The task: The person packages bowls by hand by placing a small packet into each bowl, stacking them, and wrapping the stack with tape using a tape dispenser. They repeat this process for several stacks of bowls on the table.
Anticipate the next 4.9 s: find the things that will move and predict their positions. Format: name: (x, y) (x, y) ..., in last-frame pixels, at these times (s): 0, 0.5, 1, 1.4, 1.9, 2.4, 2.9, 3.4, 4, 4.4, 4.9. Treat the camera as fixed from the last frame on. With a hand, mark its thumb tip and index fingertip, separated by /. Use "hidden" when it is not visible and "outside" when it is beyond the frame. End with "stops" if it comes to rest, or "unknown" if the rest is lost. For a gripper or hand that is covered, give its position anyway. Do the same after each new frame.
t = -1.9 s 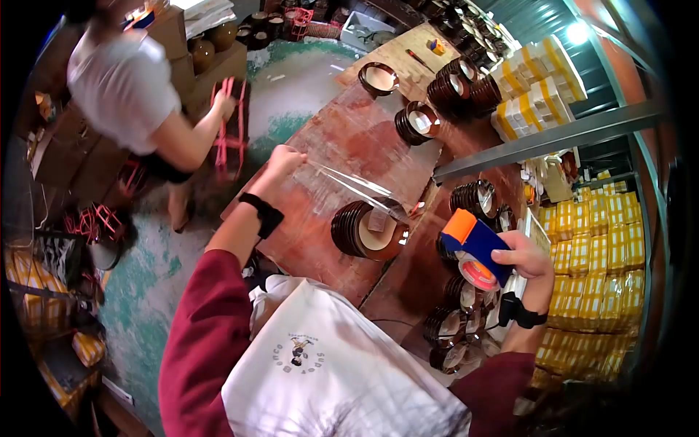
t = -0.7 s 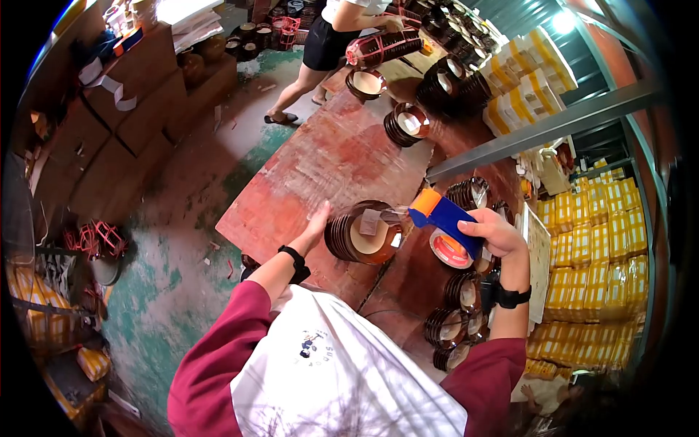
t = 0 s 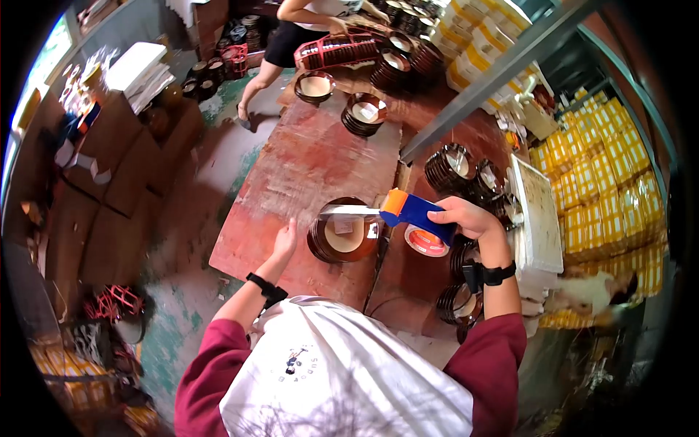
blue and orange tape dispenser: (419, 219) (417, 247) (404, 252) (409, 253) (408, 253) (414, 265) (425, 279) (414, 276) (412, 274) (379, 257) (377, 258)
left hand: (295, 218)/(302, 226) (367, 265)/(376, 212) (369, 263)/(375, 215) (368, 262)/(378, 214) (366, 261)/(373, 209) (366, 260)/(373, 208) (363, 261)/(375, 211) stops
right hand: (429, 214)/(423, 224) (424, 250)/(415, 256) (411, 253)/(406, 259) (410, 264)/(416, 263) (412, 259)/(411, 264) (416, 274)/(418, 279) (425, 284)/(429, 287) (414, 281)/(417, 284) (409, 279)/(418, 277) (377, 261)/(387, 257) (375, 261)/(384, 258)

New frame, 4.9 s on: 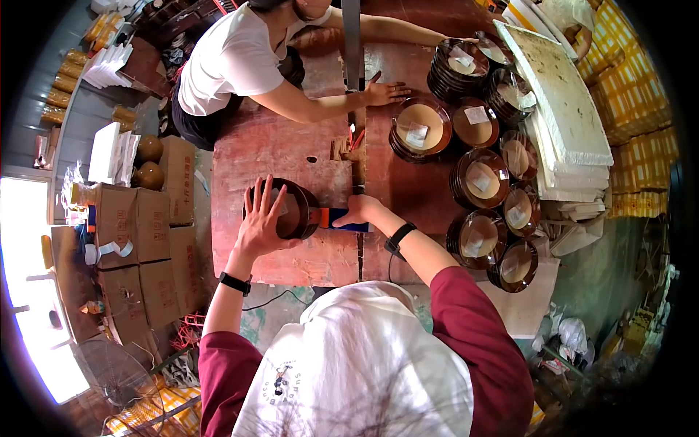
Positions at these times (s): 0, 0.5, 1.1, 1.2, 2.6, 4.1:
blue and orange tape dispenser: (342, 219) (360, 223) (415, 231) (422, 233) (413, 230) (364, 220)
right hand: (335, 226)/(357, 213) (349, 230)/(369, 218) (417, 239)/(429, 235) (425, 245)/(436, 241) (418, 241)/(429, 236) (356, 226)/(375, 217)

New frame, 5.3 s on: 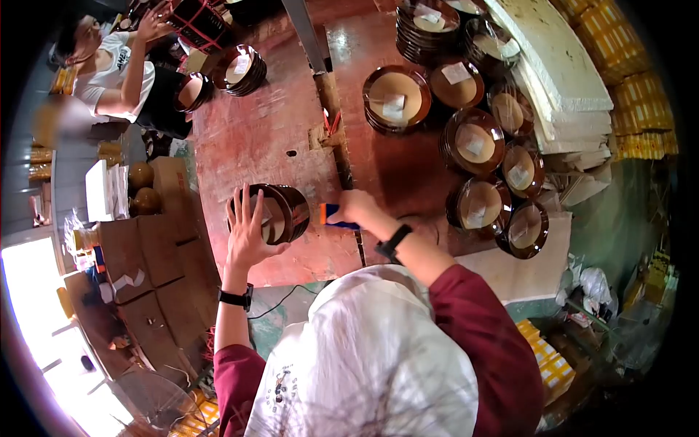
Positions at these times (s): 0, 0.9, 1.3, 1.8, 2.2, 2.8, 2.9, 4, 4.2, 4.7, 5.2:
blue and orange tape dispenser: (340, 215) (413, 247) (402, 250) (401, 259) (388, 261) (390, 253) (389, 250) (361, 241) (349, 241) (301, 237) (248, 271)
stack of brown glazed bowls: (270, 214) (270, 214) (270, 214) (270, 214) (270, 214) (270, 214) (270, 214) (270, 214) (267, 216) (265, 229) (259, 232)
left hand: (287, 244)/(259, 190) (325, 228)/(319, 211) (313, 229)/(311, 207) (301, 226)/(298, 205) (299, 233)/(292, 230) (312, 250)/(312, 228) (317, 247)/(318, 230) (221, 222)/(230, 214) (226, 225)/(231, 218) (246, 258)/(248, 258) (202, 280)/(219, 278)
right hand: (330, 220)/(345, 207) (414, 248)/(415, 258) (402, 252)/(405, 261) (402, 259)/(405, 270) (388, 263)/(393, 273) (390, 255)/(397, 267) (389, 253)/(398, 264) (359, 245)/(367, 247) (349, 244)/(358, 246) (299, 242)/(313, 243) (252, 288)/(265, 272)

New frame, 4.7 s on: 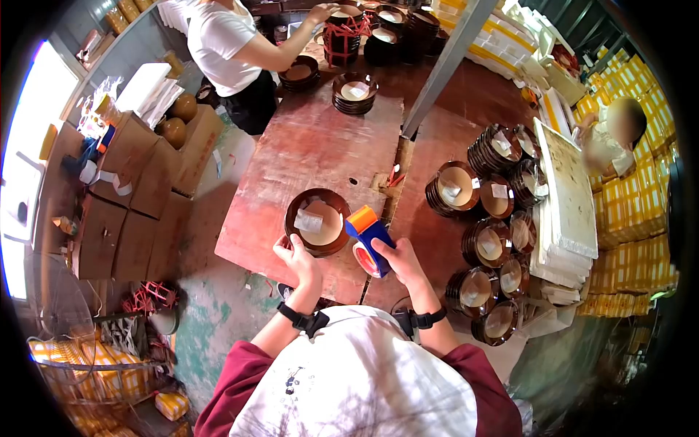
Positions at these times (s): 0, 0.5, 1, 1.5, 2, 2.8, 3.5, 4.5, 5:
blue and orange tape dispenser: (370, 239) (329, 238) (300, 226) (318, 231) (315, 229) (312, 222) (312, 206) (325, 217) (325, 219)
left hand: (292, 234)/(289, 235) (283, 219)/(295, 228) (270, 202)/(271, 205) (250, 180)/(250, 187) (275, 199)/(286, 205) (290, 204)/(281, 186) (267, 179)/(260, 161) (298, 214)/(282, 202) (297, 214)/(279, 205)
right hand: (373, 241)/(372, 250) (331, 251)/(337, 247) (294, 239)/(313, 234) (318, 246)/(336, 238) (315, 247)/(330, 238) (309, 236)/(328, 231) (310, 213)/(327, 224) (323, 217)/(336, 228) (323, 218)/(339, 232)

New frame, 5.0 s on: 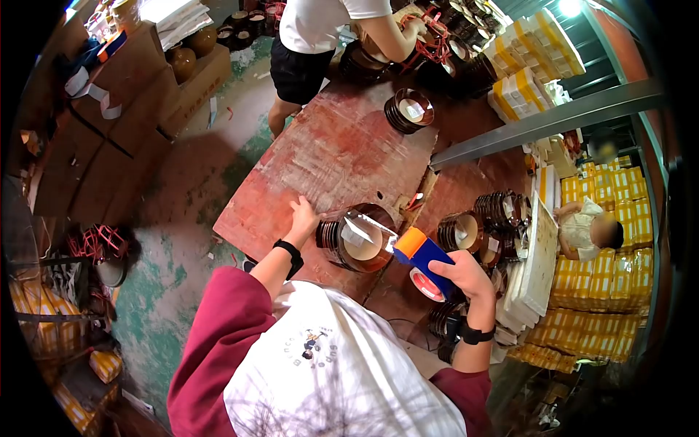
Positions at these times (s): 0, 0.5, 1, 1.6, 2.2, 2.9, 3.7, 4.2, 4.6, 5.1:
blue and orange tape dispenser: (425, 262) (424, 266) (424, 269) (409, 275) (426, 290) (406, 284) (406, 242) (384, 287) (396, 281) (383, 271)
stack of brown glazed bowls: (356, 237) (356, 237) (356, 237) (356, 237) (356, 237) (358, 232) (362, 193) (341, 190) (372, 201) (361, 206)
left hand: (323, 214)/(304, 196) (323, 204)/(332, 208) (353, 194)/(358, 197) (398, 248)/(399, 217) (398, 247)/(402, 215) (371, 270)/(392, 250) (403, 183)/(391, 171) (376, 162)/(355, 157) (396, 240)/(418, 226) (399, 227)/(416, 197)
right hand: (431, 263)/(430, 275) (429, 268)/(428, 278) (431, 273)/(425, 279) (418, 281)/(406, 288) (432, 296)/(428, 295) (414, 285)/(401, 289) (418, 234)/(403, 239) (399, 277)/(386, 280) (406, 272)/(398, 278) (397, 270)/(385, 270)

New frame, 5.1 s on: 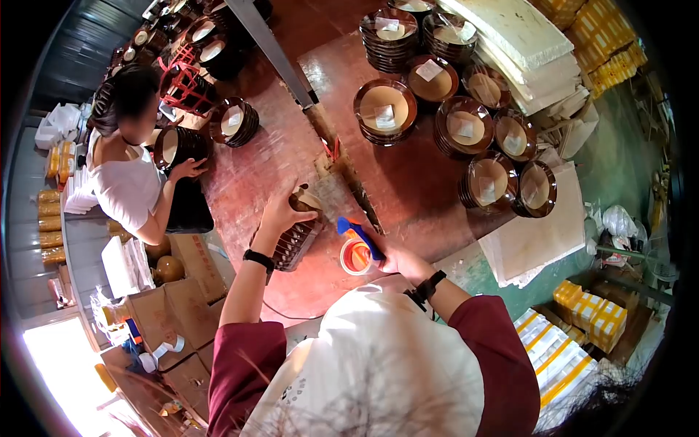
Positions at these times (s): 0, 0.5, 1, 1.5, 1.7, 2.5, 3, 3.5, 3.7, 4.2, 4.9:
blue and orange tape dispenser: (358, 245) (355, 272) (355, 269) (349, 261) (350, 264) (356, 279) (351, 285) (349, 281) (350, 272) (355, 291) (358, 267)
stack of brown glazed bowls: (289, 228) (297, 229) (294, 229) (293, 229) (297, 229) (299, 226) stops
left hand: (313, 214)/(296, 175) (310, 202)/(281, 180) (304, 206)/(283, 184) (300, 212)/(282, 186) (306, 209)/(286, 185) (302, 207)/(279, 189) (303, 199)/(278, 189) stops
right hand: (368, 228)/(361, 241) (367, 254)/(353, 268) (354, 251)/(346, 271) (346, 242)/(344, 260) (347, 244)/(347, 263) (356, 262)/(359, 285) (347, 270)/(350, 287) (340, 263)/(343, 281) (336, 256)/(340, 268) (339, 286)/(357, 289) (349, 269)/(350, 248)

